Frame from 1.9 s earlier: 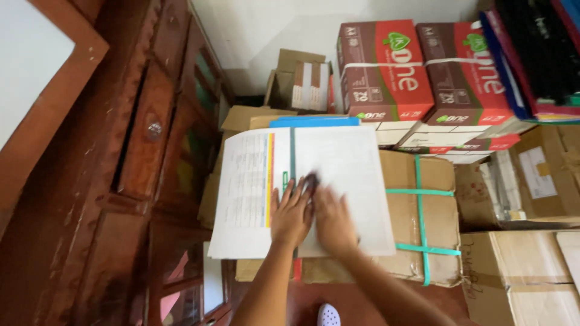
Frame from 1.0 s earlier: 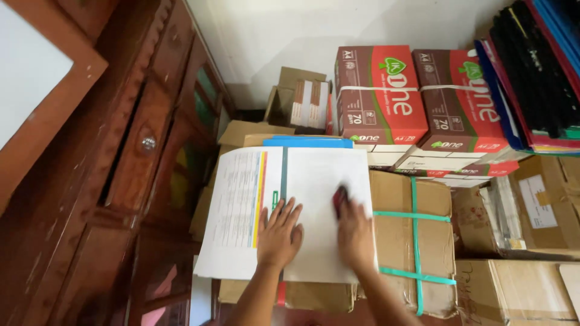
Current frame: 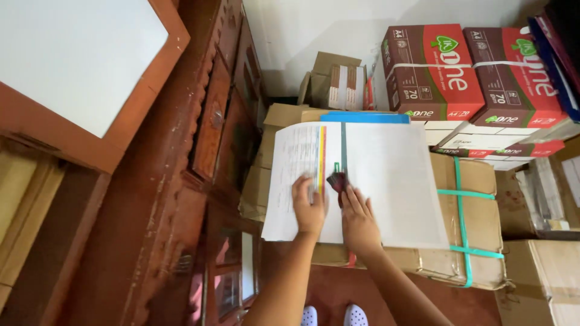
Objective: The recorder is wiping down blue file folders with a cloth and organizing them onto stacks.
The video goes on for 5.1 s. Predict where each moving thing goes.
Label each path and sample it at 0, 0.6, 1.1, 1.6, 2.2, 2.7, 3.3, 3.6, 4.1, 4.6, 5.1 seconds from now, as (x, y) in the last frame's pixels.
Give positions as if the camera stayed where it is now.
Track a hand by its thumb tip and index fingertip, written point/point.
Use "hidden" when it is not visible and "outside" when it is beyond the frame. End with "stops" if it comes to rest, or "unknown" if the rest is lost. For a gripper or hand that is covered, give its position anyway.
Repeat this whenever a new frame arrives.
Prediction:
dark red and black cloth: (338, 184) (278, 172) (285, 147) (302, 194) (387, 221) (464, 223) (434, 206) (417, 201) (425, 193) (487, 194) outside
blue file folder with papers: (346, 183) (345, 190) (344, 190) (343, 182) (386, 191) (407, 196) (396, 191) (397, 185) (390, 186) (442, 188) (563, 174)
left hand: (319, 192)/(313, 179) (264, 194)/(257, 194) (261, 192)/(255, 193) (268, 182)/(262, 181) (380, 176)/(367, 170) (422, 197)/(405, 176) (383, 201)/(362, 184) (382, 198)/(362, 179) (358, 200)/(346, 182) (414, 206)/(399, 183) (521, 200)/(508, 179)
right hand: (348, 211)/(344, 191) (294, 187)/(286, 176) (297, 170)/(284, 151) (309, 217)/(305, 200) (392, 182)/(373, 195) (454, 207)/(450, 186) (424, 213)/(435, 183) (412, 214)/(424, 188) (424, 211)/(435, 186) (484, 214)/(500, 186) outside

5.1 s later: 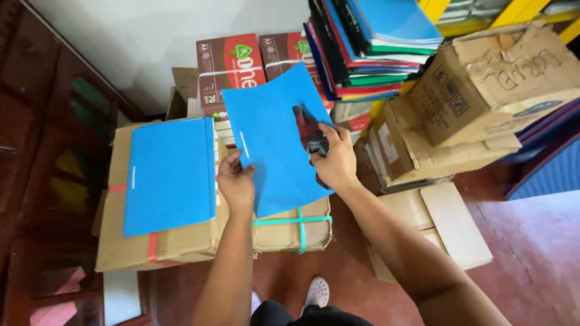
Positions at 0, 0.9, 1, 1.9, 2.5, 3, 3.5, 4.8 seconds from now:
dark red and black cloth: (312, 138) (344, 41) (358, 23) (408, 17) (393, 1) outside (394, 3) (259, 112)
blue file folder with papers: (279, 138) (309, 36) (323, 17) (380, 4) outside (391, 1) stops
left hand: (255, 165)/(239, 150) (278, 67)/(270, 50) (289, 48)/(281, 32) (357, 18)/(355, 3) (373, 29)/(362, 6) (374, 32)/(359, 13) (373, 20)/(358, 13) (236, 136)/(221, 118)
right hand: (311, 157)/(319, 126) (345, 59)/(352, 25) (360, 39)/(366, 7) (406, 26)/(411, 10) (385, 30)/(385, 7) (380, 27)/(382, 10) (385, 23)/(386, 13) (272, 139)/(252, 110)

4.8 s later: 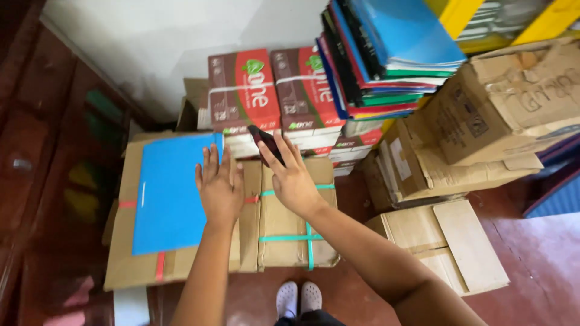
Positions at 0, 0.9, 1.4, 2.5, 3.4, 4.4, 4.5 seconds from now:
dark red and black cloth: (266, 143) (153, 202) (174, 199) (163, 183) (189, 152) (183, 135) (201, 127)
left hand: (241, 165)/(228, 146) (145, 222)/(133, 202) (166, 226)/(161, 209) (159, 216)/(140, 201) (161, 203)/(150, 187) (157, 202)/(148, 186) (156, 201)/(147, 185)
right hand: (278, 169)/(258, 142) (170, 225)/(145, 202) (175, 228)/(168, 210) (163, 211)/(160, 193) (179, 178)/(183, 163) (176, 158)/(181, 145) (192, 153)/(198, 139)

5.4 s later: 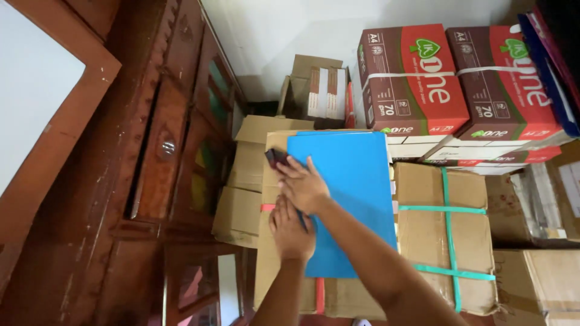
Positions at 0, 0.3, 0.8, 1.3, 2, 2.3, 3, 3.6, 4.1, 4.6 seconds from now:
dark red and black cloth: (276, 160) (347, 133) (289, 209) (351, 215) (326, 191) (364, 156) (362, 172) (366, 219) (385, 220) (406, 244)
left hand: (307, 218)/(288, 196) (301, 217)/(287, 196) (280, 212)/(286, 195) (314, 230)/(305, 203) (313, 227)/(304, 201) (312, 228)/(303, 200) (311, 229)/(302, 202) (310, 226)/(314, 212) (368, 287)/(360, 242) (363, 264)/(359, 248)
right hand: (282, 183)/(279, 170) (331, 163)/(336, 146) (284, 248)/(281, 225) (341, 248)/(343, 225) (321, 223)/(319, 199) (346, 185)/(350, 166) (341, 201)/(349, 184) (347, 253)/(353, 232) (384, 234)/(380, 233) (417, 240)/(405, 242)

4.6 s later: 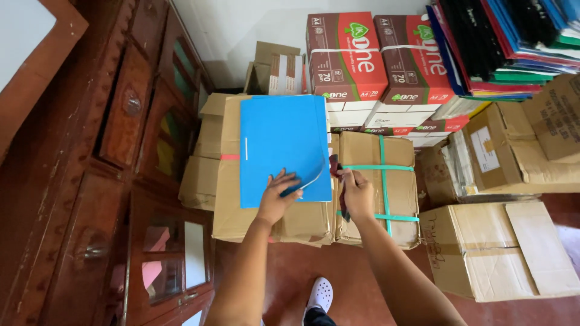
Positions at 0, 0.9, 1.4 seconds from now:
dark red and black cloth: (338, 177) (327, 209) (321, 207)
right hand: (346, 172)/(338, 175) (315, 191)/(316, 179) (320, 192)/(316, 189)

